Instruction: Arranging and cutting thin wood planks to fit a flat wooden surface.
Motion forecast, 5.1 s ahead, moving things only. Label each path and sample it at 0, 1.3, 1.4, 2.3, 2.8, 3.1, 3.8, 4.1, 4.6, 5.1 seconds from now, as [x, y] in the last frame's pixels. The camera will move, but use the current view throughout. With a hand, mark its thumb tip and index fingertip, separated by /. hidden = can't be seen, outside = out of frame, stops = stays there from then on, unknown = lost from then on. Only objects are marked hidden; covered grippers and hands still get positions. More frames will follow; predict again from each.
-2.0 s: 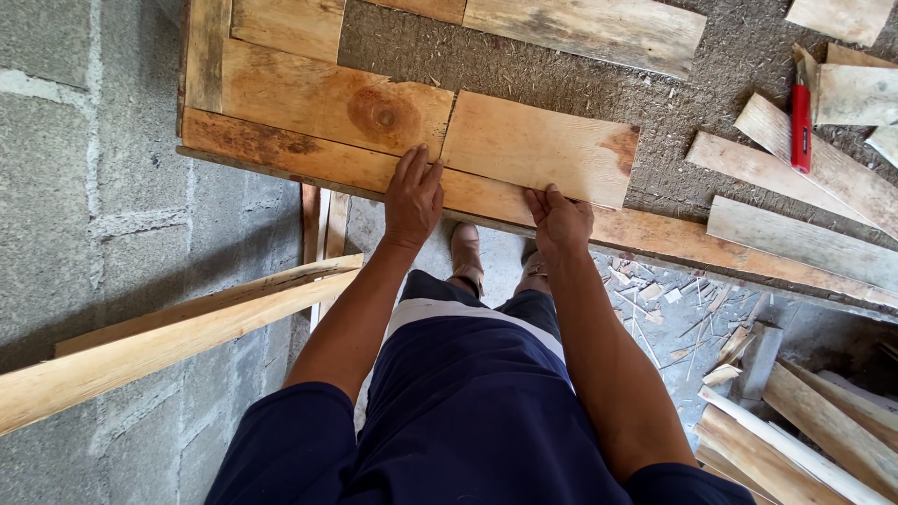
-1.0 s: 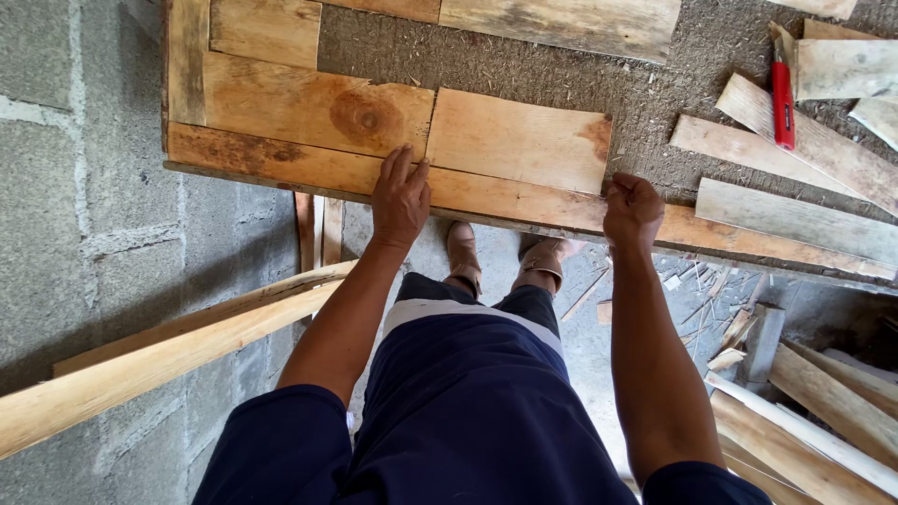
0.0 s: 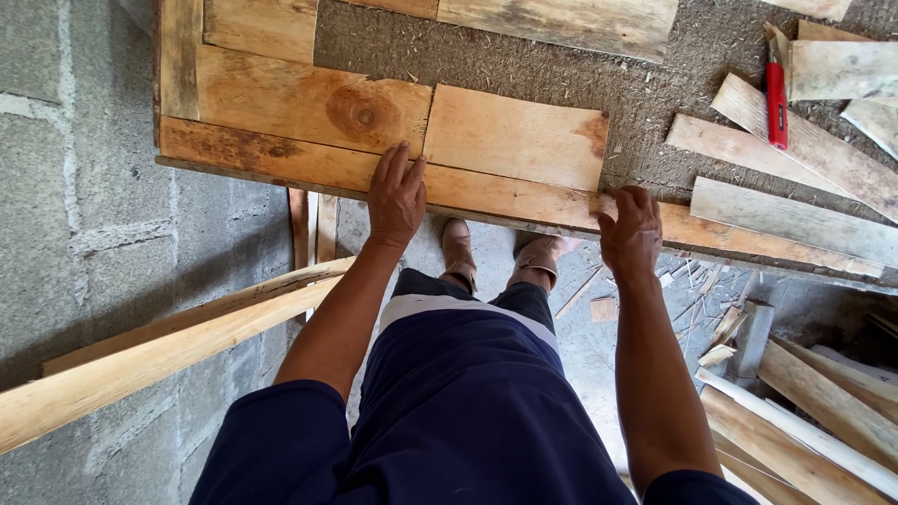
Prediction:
left hand: [420, 178]/[420, 156] [420, 179]/[418, 152] [421, 177]/[417, 153] [442, 180]/[431, 149] [441, 179]/[430, 153] [432, 182]/[413, 153] [440, 187]/[430, 154] stops
right hand: [593, 218]/[608, 194] [601, 200]/[605, 199] [601, 200]/[607, 198] [604, 211]/[634, 185] [599, 215]/[628, 191] [593, 221]/[616, 191] [600, 174]/[605, 167] [600, 173]/[608, 168] stops

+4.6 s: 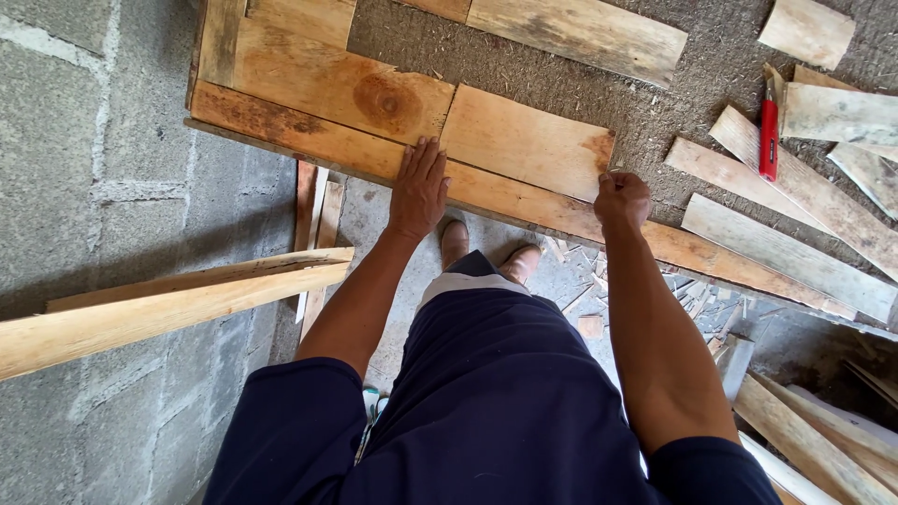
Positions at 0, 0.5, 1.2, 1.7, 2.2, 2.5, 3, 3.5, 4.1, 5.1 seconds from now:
red utility knife: [769, 133] [769, 133] [769, 133] [769, 133] [769, 133] [769, 133] [769, 133] [780, 120] [788, 119] [550, 99]
small thin wood sliver: [777, 86] [777, 86] [777, 86] [777, 86] [777, 86] [777, 86] [777, 86] [777, 86] [770, 89] [512, 93]
left hand: [448, 179]/[442, 149] [448, 178]/[443, 152] [340, 105]/[291, 91] [339, 103]/[286, 86] [340, 106]/[287, 86] [341, 104]/[290, 85] [488, 143]/[453, 103] [566, 150]/[522, 113] [559, 161]/[520, 120] [551, 169]/[512, 127]
right hand: [602, 178]/[609, 182] [602, 176]/[609, 181] [603, 173]/[609, 181] [604, 173]/[611, 179] [609, 179]/[616, 185] [624, 188]/[629, 190] [736, 178]/[762, 163] [759, 141]/[801, 122] [791, 138]/[806, 123] [555, 111]/[543, 95]

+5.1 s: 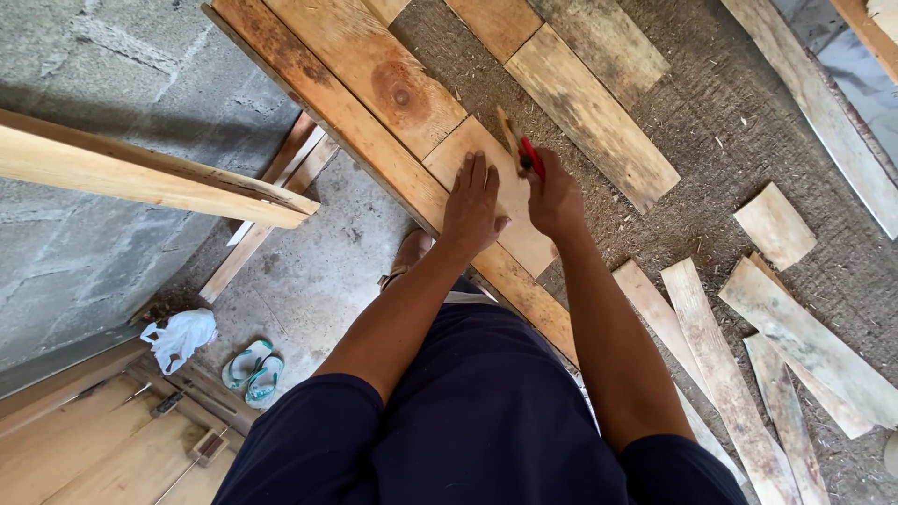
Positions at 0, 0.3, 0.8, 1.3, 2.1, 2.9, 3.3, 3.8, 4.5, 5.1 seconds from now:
red utility knife: [533, 159] [560, 195] [588, 231] [666, 298] [653, 501] [521, 163] [496, 124] stops
small thin wood sliver: [508, 135] [538, 156] [556, 193] [565, 209] [527, 224] hidden hidden hidden hidden hidden
left hand: [508, 221]/[492, 164] [529, 174]/[516, 155] [560, 212]/[562, 203] [565, 226]/[567, 219] [541, 234]/[542, 216] [485, 200]/[483, 165] [478, 198]/[477, 161] stops
right hand: [531, 172]/[529, 152] [555, 210]/[555, 190] [584, 251]/[585, 226] [635, 313]/[634, 304] [644, 489]/[647, 498] [520, 179]/[528, 171] [507, 143]/[506, 136] [510, 143]/[508, 133] [516, 146]/[510, 131] [519, 147]/[510, 130]

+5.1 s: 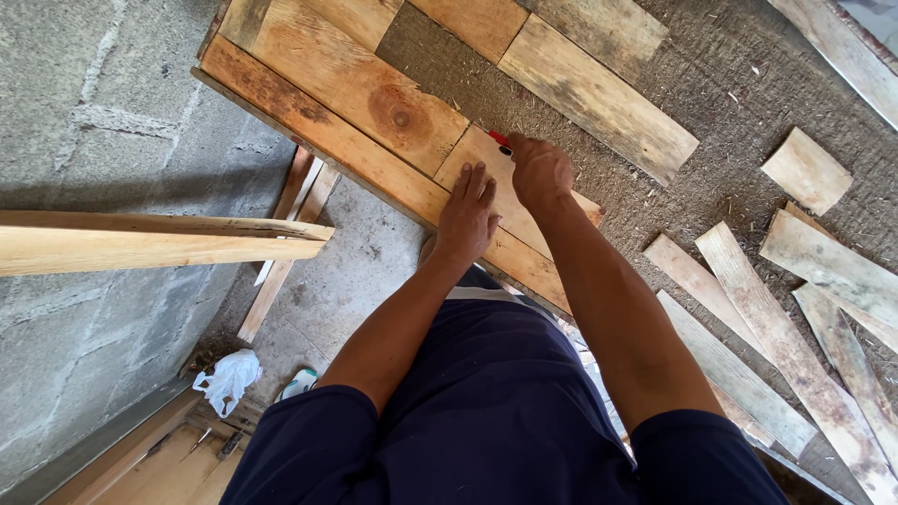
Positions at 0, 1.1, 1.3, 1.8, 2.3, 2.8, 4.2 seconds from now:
wide pale plank with reddish-brown corner stain: [514, 195] [548, 182] [594, 185] [637, 197] [643, 190] stops
red utility knife: [501, 142] [621, 135] [720, 152] [801, 181] [766, 162] [752, 160] [739, 177]
left hand: [500, 219]/[489, 179] [567, 206]/[548, 183] [611, 204]/[603, 187] [678, 192]/[672, 160] [683, 231]/[698, 203] [663, 270]/[691, 224] [661, 261]/[689, 222]
right hand: [532, 162]/[518, 147] [626, 157]/[628, 150] [721, 175]/[725, 160] [792, 198]/[816, 167] [754, 202]/[774, 159] [739, 201]/[762, 156] [732, 216]/[746, 179]

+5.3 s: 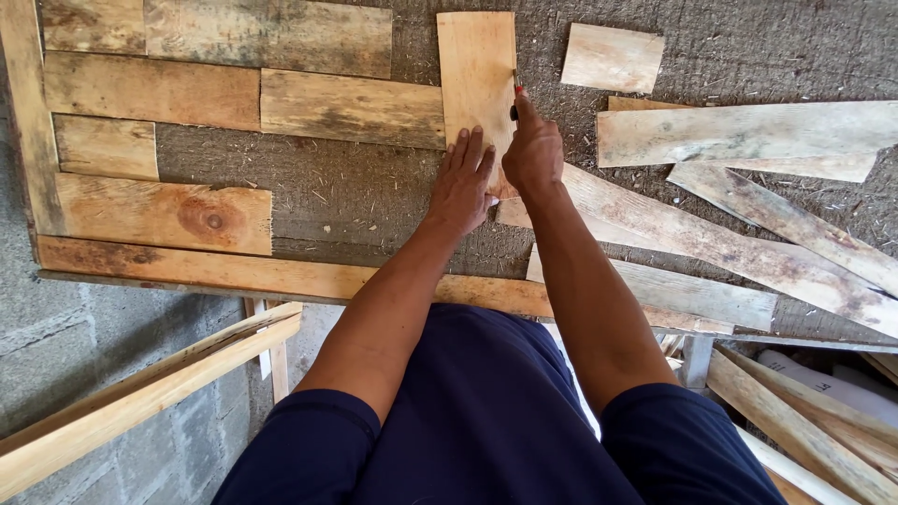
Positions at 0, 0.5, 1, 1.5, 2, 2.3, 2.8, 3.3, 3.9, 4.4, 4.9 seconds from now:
red utility knife: [518, 95] [518, 109] [517, 119] [519, 131] [518, 148] [519, 158] [520, 171] [522, 184] [523, 210] [525, 203] [531, 209]
left hand: [490, 195]/[491, 145] [489, 193]/[491, 144] [488, 193]/[490, 143] [489, 195]/[489, 143] [488, 190]/[490, 142] [489, 190]/[490, 140] [486, 189]/[490, 141] [489, 189]/[489, 140] [489, 189]/[490, 140] [512, 186]/[491, 134] [509, 187]/[492, 134]
right hand: [530, 137]/[524, 95] [523, 148]/[522, 107] [529, 168]/[524, 116] [529, 170]/[524, 129] [526, 185]/[524, 146] [524, 191]/[524, 154] [528, 201]/[525, 165] [527, 217]/[524, 181] [530, 239]/[528, 209] [530, 231]/[528, 203] [537, 241]/[536, 211]

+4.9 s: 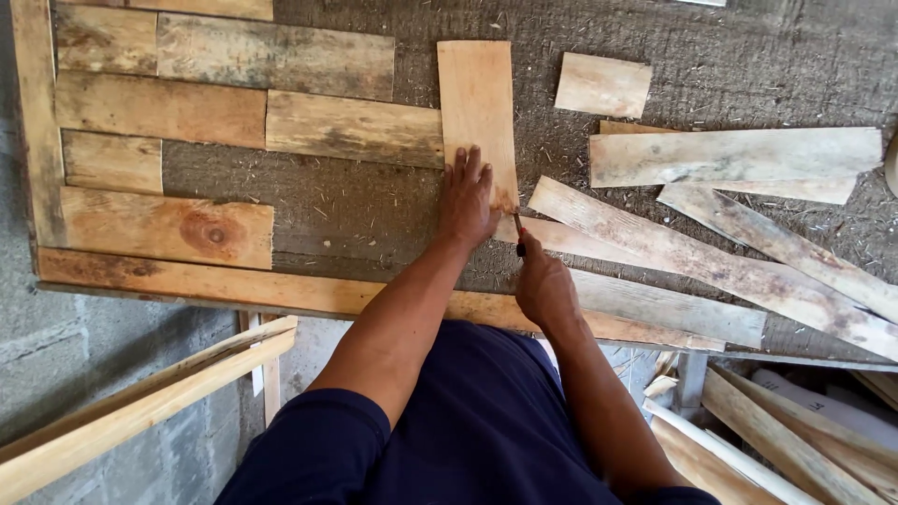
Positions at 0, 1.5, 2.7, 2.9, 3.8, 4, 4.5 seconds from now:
red utility knife: [521, 236] [511, 67] [510, 162] [510, 175] [508, 212] [512, 229] [526, 215]
right hand: [527, 267]/[526, 238] [526, 99]/[515, 69] [515, 189]/[511, 157] [521, 206]/[515, 180] [514, 239]/[510, 211] [514, 257]/[514, 227] [533, 245]/[532, 214]

